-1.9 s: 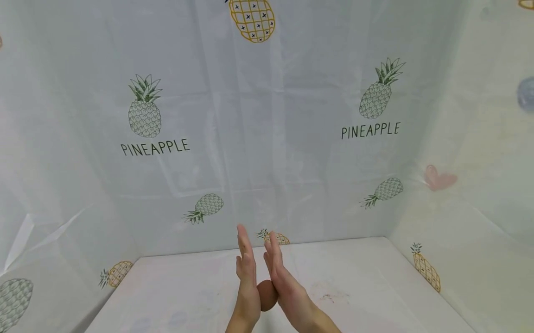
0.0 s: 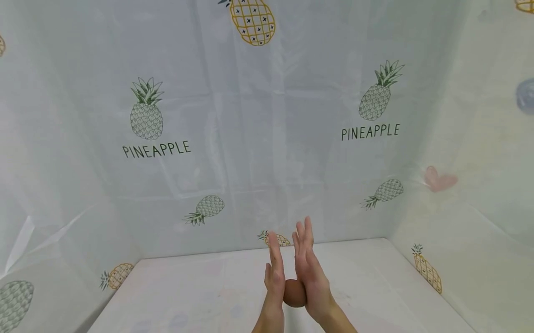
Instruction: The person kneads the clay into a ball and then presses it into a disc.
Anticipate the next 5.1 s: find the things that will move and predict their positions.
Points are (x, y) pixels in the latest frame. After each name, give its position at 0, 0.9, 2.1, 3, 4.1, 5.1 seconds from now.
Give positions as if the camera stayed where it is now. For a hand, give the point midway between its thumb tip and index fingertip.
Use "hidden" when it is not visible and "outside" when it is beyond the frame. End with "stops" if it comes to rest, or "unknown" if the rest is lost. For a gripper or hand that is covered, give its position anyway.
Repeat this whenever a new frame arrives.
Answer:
brown clay ball: (295, 293) (292, 295) (283, 292) (269, 297) (283, 297) (301, 290)
left hand: (276, 257) (273, 256) (263, 250) (244, 246) (262, 253) (283, 260)
right hand: (310, 235) (311, 236) (301, 240) (278, 250) (292, 242) (317, 231)

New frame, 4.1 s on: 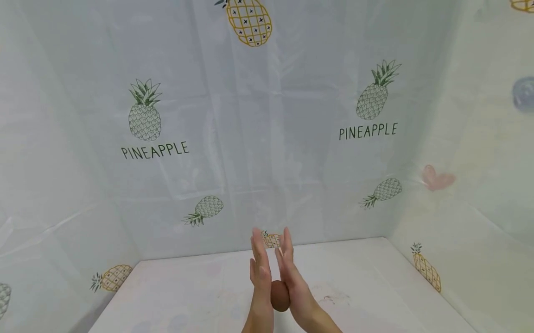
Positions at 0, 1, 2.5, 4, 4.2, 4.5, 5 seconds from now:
brown clay ball: (280, 296) (299, 289) (291, 289) (287, 291) (286, 291) (269, 294) (269, 292)
left hand: (259, 252) (281, 259) (275, 256) (270, 255) (268, 255) (247, 247) (249, 246)
right hand: (289, 241) (314, 230) (305, 237) (302, 237) (298, 238) (277, 247) (283, 245)

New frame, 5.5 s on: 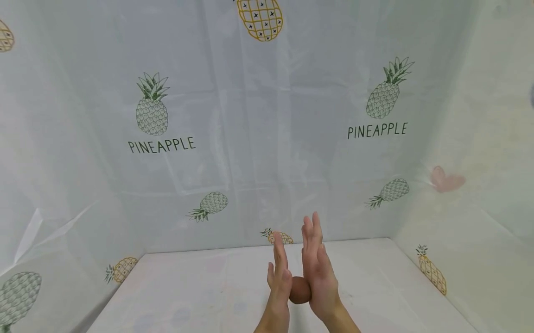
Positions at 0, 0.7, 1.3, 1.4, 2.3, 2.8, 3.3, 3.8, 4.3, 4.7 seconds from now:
brown clay ball: (300, 290) (279, 295) (265, 292) (269, 292) (292, 294) (271, 297) (266, 293) (291, 293) (302, 293) (281, 296)
left hand: (283, 257) (259, 247) (239, 241) (244, 242) (274, 254) (245, 242) (237, 240) (275, 252) (285, 257) (261, 247)
right hand: (321, 231) (286, 246) (282, 250) (286, 248) (301, 235) (278, 251) (277, 250) (306, 237) (317, 229) (287, 244)

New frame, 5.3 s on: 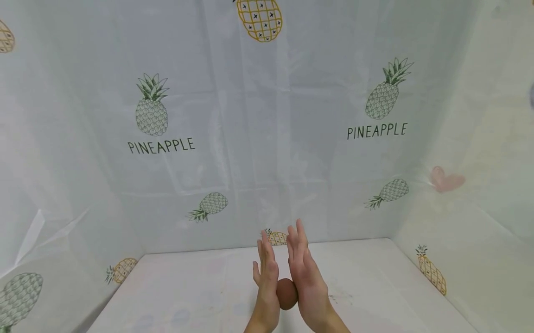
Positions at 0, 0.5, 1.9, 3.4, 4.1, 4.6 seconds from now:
brown clay ball: (287, 294) (294, 290) (288, 294) (292, 299) (273, 300) (286, 298)
left hand: (268, 250) (276, 257) (271, 254) (273, 256) (251, 247) (266, 253)
right hand: (304, 237) (308, 225) (299, 233) (305, 237) (283, 248) (300, 242)

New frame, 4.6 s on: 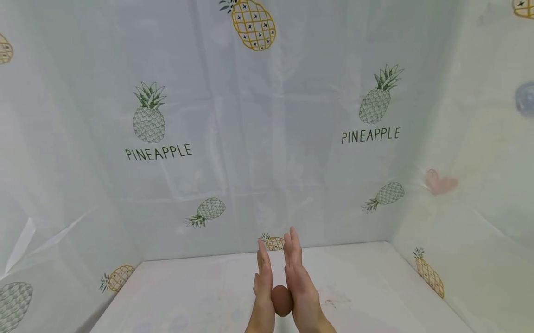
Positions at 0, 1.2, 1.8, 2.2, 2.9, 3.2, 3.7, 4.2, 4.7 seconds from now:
brown clay ball: (282, 301) (273, 299) (289, 299) (267, 302) (292, 296) (286, 296) (262, 300) (289, 295) (273, 300)
left hand: (263, 256) (251, 252) (270, 258) (244, 249) (275, 260) (270, 259) (239, 249) (273, 258) (255, 251)
right hand: (296, 245) (287, 246) (296, 242) (276, 254) (308, 238) (296, 241) (273, 254) (305, 239) (277, 252)

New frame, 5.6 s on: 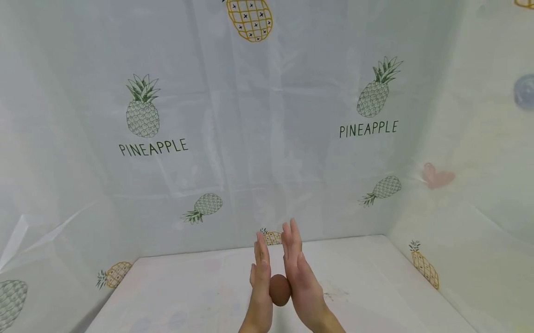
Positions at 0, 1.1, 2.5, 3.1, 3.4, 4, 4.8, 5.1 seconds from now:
brown clay ball: (279, 290) (262, 294) (259, 293) (276, 289) (286, 288) (261, 292) (295, 285) (281, 287)
left hand: (260, 251) (238, 245) (234, 244) (254, 250) (270, 255) (241, 247) (281, 258) (264, 252)
right hand: (298, 238) (275, 248) (271, 252) (288, 244) (296, 238) (273, 249) (309, 231) (288, 241)

